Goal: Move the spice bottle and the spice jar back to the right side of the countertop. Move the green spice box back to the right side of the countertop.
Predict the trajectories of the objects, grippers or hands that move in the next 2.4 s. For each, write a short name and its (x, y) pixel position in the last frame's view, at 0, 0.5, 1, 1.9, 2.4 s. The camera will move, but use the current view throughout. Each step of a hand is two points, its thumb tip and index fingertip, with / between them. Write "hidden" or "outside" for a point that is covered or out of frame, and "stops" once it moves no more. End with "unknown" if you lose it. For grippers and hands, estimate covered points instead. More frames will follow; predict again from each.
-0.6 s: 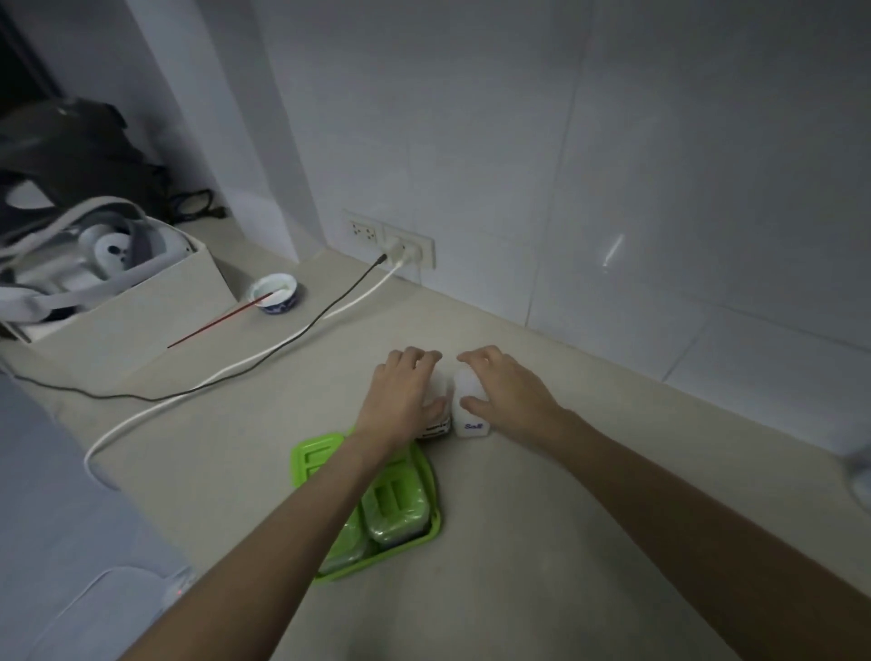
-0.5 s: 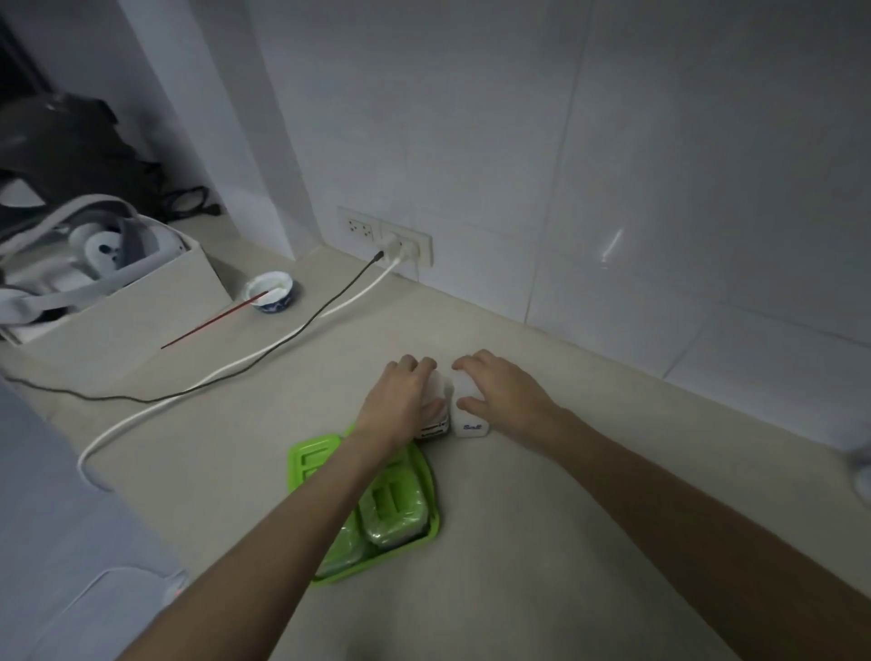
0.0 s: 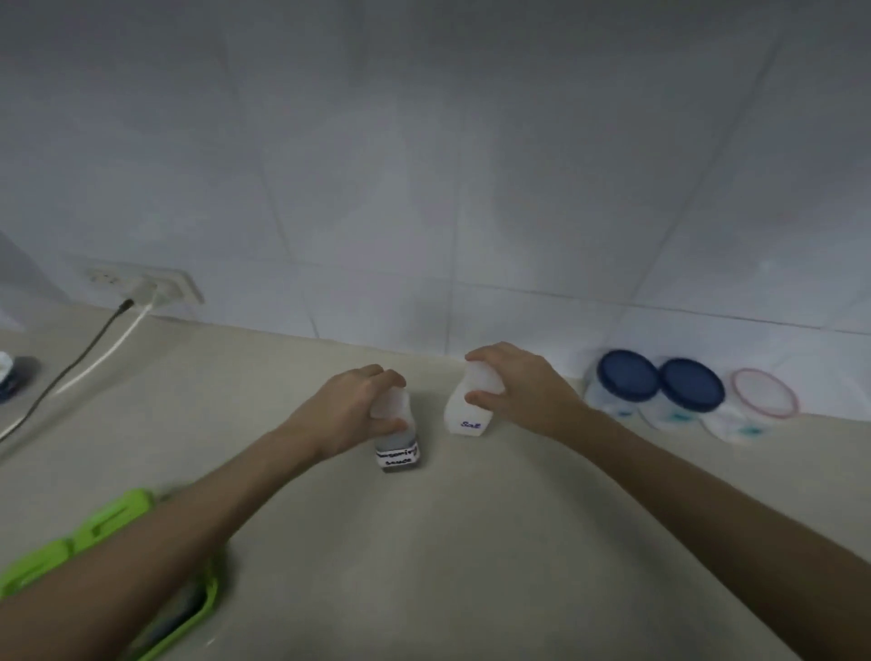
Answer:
clear spice jar with dark contents: (395, 432) (551, 384) (558, 365) (529, 377) (529, 377)
white salt bottle: (471, 402) (598, 371) (614, 364) (566, 374) (533, 381)
green four-compartment spice box: (116, 579) (116, 579) (116, 579) (132, 580) (306, 486)
left hand: (409, 422)/(404, 380) (554, 376)/(557, 346) (555, 371)/(556, 324) outside (232, 533)/(233, 508)
right hand: (470, 393)/(469, 356) (586, 357)/(589, 331) (621, 390)/(619, 365) (150, 588)/(182, 564) (328, 508)/(344, 497)

